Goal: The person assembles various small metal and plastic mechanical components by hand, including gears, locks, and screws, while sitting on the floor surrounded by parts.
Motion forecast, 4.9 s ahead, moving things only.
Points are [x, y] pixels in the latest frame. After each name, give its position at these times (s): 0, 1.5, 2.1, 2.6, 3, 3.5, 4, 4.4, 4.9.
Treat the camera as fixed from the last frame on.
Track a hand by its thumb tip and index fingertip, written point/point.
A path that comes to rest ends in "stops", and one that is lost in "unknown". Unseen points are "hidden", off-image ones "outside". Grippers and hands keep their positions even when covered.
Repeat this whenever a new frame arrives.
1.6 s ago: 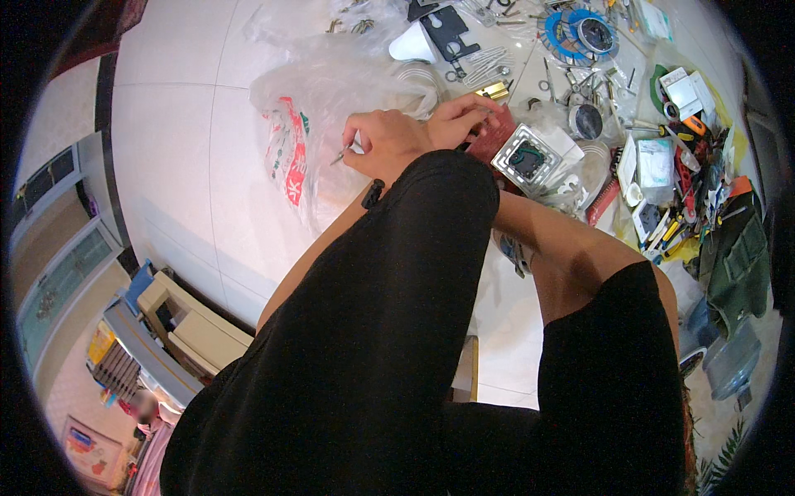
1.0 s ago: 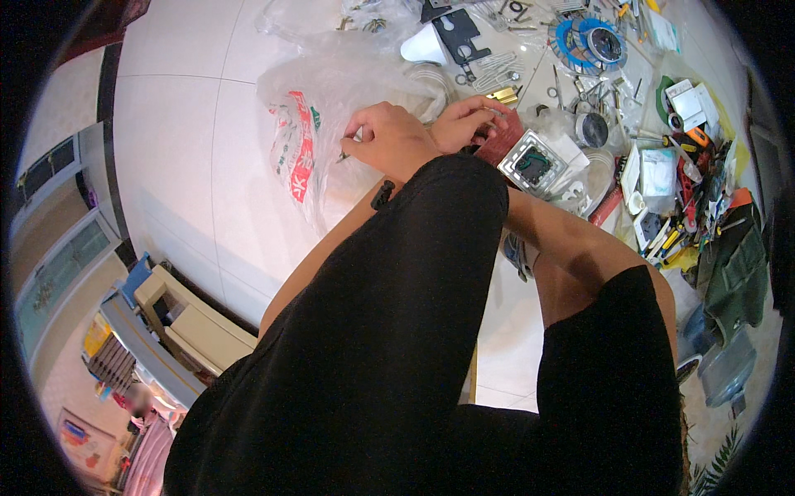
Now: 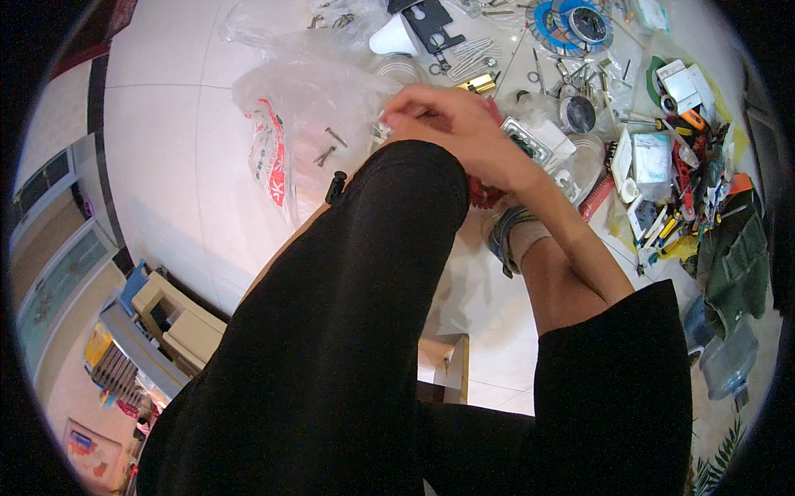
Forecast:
small silver screw: hidden hidden hidden [508, 117] [490, 118] [468, 120] [472, 127] [472, 123] [462, 97]
left hand: [462, 106]/[477, 96] [463, 116]/[478, 120] [467, 112]/[479, 115] [500, 135]/[498, 133] [490, 154]/[488, 150] [465, 115]/[470, 115] [465, 122]/[466, 119] [470, 115]/[471, 112] [464, 106]/[462, 105]
right hand: [394, 124]/[389, 121] [579, 74]/[579, 62] [588, 75]/[585, 63] [542, 149]/[518, 120] [520, 158]/[494, 118] [613, 104]/[614, 95] [588, 91]/[589, 82] [540, 90]/[549, 87] [529, 99]/[533, 96]

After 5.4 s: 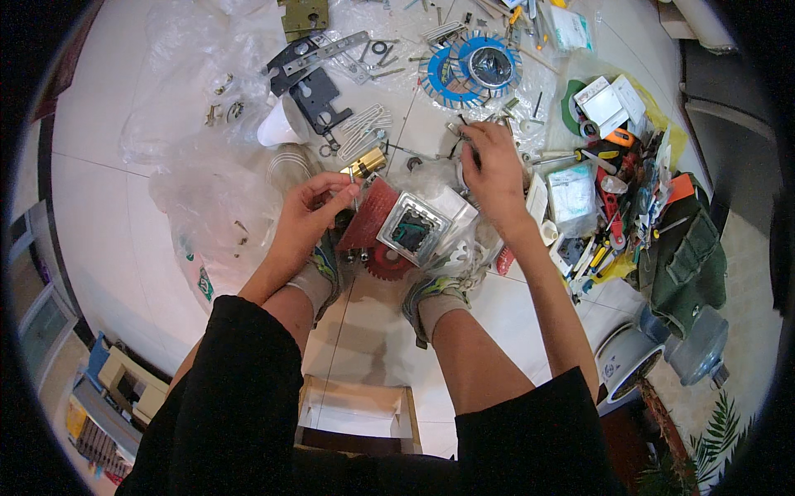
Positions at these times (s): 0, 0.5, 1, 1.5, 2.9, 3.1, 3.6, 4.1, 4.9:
right hand: [471, 148]/[470, 127] [450, 183]/[443, 160] [453, 191]/[447, 167] [454, 191]/[449, 171] [443, 176]/[440, 167] [436, 164]/[436, 156] [436, 157]/[437, 148] [424, 157]/[429, 150] [428, 164]/[429, 156]

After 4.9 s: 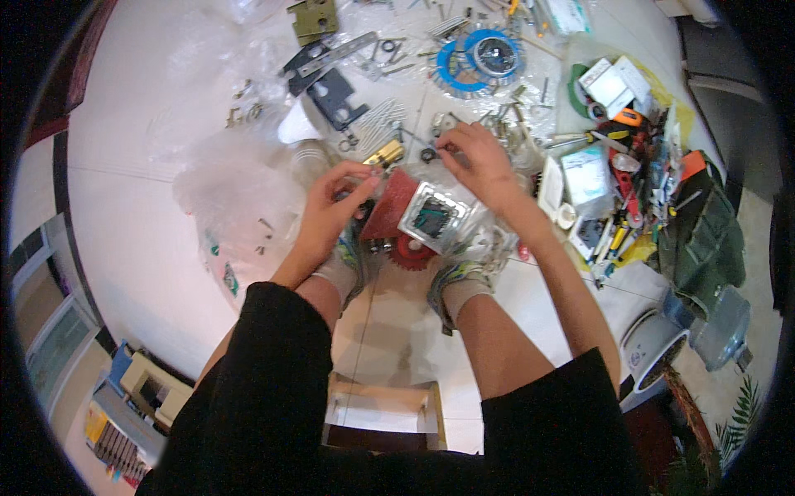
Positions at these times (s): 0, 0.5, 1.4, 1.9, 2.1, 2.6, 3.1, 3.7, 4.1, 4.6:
round chrome cover: hidden [501, 156] [487, 176] [491, 170] stops
left hand: [377, 184]/[376, 176] [369, 178]/[371, 170] [369, 178]/[366, 172] [367, 178]/[364, 174] [367, 179]/[366, 174] [365, 178]/[364, 173] [367, 180]/[367, 174] [363, 177]/[368, 171] stops
right hand: [450, 155]/[450, 147] [504, 137]/[508, 134] [490, 162]/[495, 160] [512, 153]/[520, 140] [511, 154]/[510, 141] [504, 155]/[492, 147] [512, 158]/[501, 143] [535, 125]/[535, 111] [542, 123]/[550, 116] [540, 136]/[545, 121]

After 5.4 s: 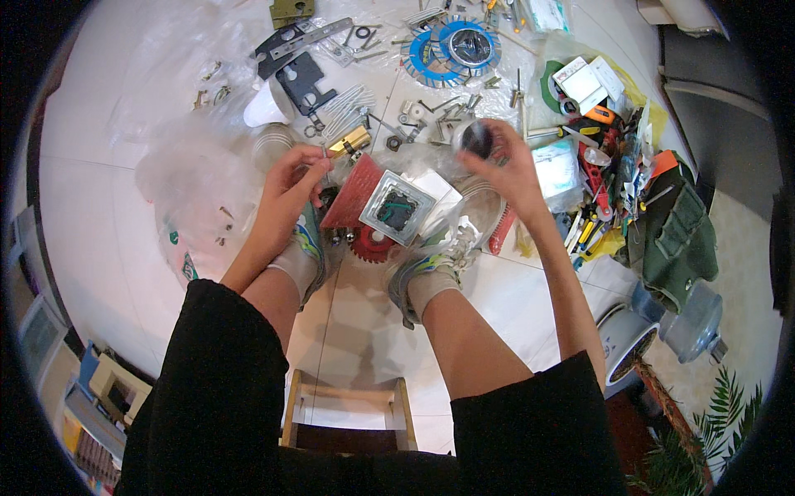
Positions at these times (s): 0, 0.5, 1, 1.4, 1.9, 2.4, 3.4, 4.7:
small silver screw: [325, 154] [329, 157] [332, 158] [338, 159] [332, 157] [335, 156] [331, 165] [334, 169]
round chrome cover: [473, 140] [380, 70] stops
left hand: [326, 163]/[330, 157] [329, 166]/[331, 160] [335, 168]/[336, 160] [337, 171]/[341, 161] [334, 168]/[336, 163] [335, 166]/[338, 161] [332, 175]/[335, 168] [332, 178]/[336, 171]
right hand: [462, 156]/[483, 123] [474, 134]/[471, 120] [449, 141]/[445, 134] [426, 124]/[426, 118] [444, 134]/[446, 129] [486, 170]/[484, 148] [414, 17]/outside [328, 86]/[323, 54]

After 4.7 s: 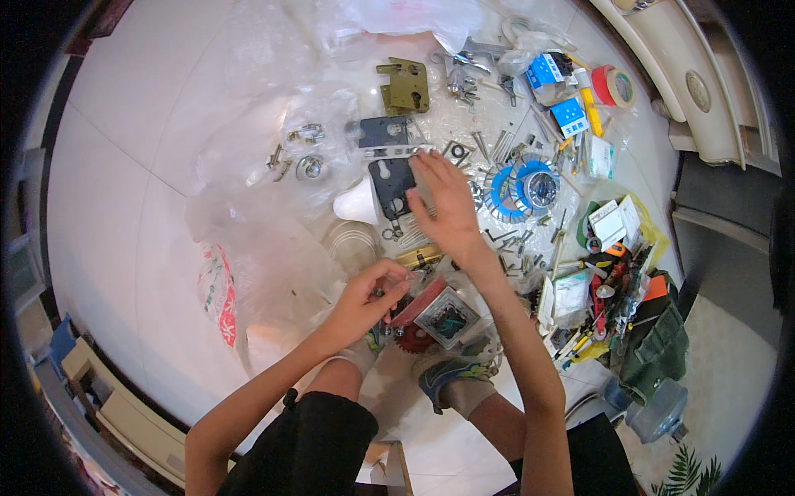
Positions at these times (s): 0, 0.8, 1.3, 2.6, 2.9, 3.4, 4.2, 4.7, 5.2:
small silver screw: [409, 278] [407, 277] [408, 281] [406, 282] [397, 270] [400, 267] [404, 267] [401, 248] [411, 269]
silver lock faceplate: [397, 151] [389, 166] stops
clear plastic sheet: hidden hidden hidden [507, 286] [507, 286] [507, 286] [507, 286] [507, 286] [485, 295]
left hand: [406, 287]/[408, 279] [406, 286]/[406, 282] [406, 290]/[408, 283] [406, 293]/[406, 283] [399, 280]/[400, 275] [400, 277]/[402, 271] [404, 274]/[405, 266] [400, 258]/[403, 248] [407, 272]/[409, 265]
right hand: [415, 193]/[418, 159] [480, 119]/[490, 89] [459, 165]/[464, 131] [557, 249]/[562, 216] [551, 359]/[550, 332] [526, 282]/[529, 268] [527, 288]/[531, 273] [511, 264]/[517, 245] [478, 319]/[479, 292]

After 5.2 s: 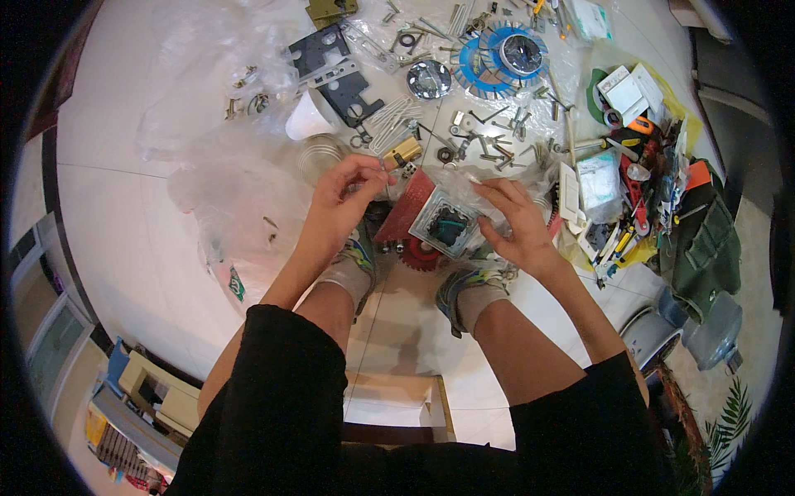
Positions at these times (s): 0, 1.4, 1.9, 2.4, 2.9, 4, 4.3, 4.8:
small silver screw: [385, 171] [360, 176] [356, 173] [364, 181] [393, 150] hidden hidden hidden
clear plastic sheet: [478, 184] [490, 196] [502, 193] [506, 191] [505, 179] [514, 189] [529, 182] [536, 183]
left hand: [380, 176]/[383, 168] [356, 184]/[357, 174] [355, 181]/[357, 175] [364, 190]/[360, 179] [395, 162]/[388, 149] [461, 155]/[463, 139] [506, 152]/[508, 143] [506, 167]/[506, 157]
right hand: [487, 219]/[479, 186] [511, 215]/[515, 190] [509, 215]/[517, 193] [531, 179]/[533, 158] [546, 118]/[556, 113] [551, 173]/[556, 165] [571, 158]/[564, 151] [588, 172]/[576, 162]

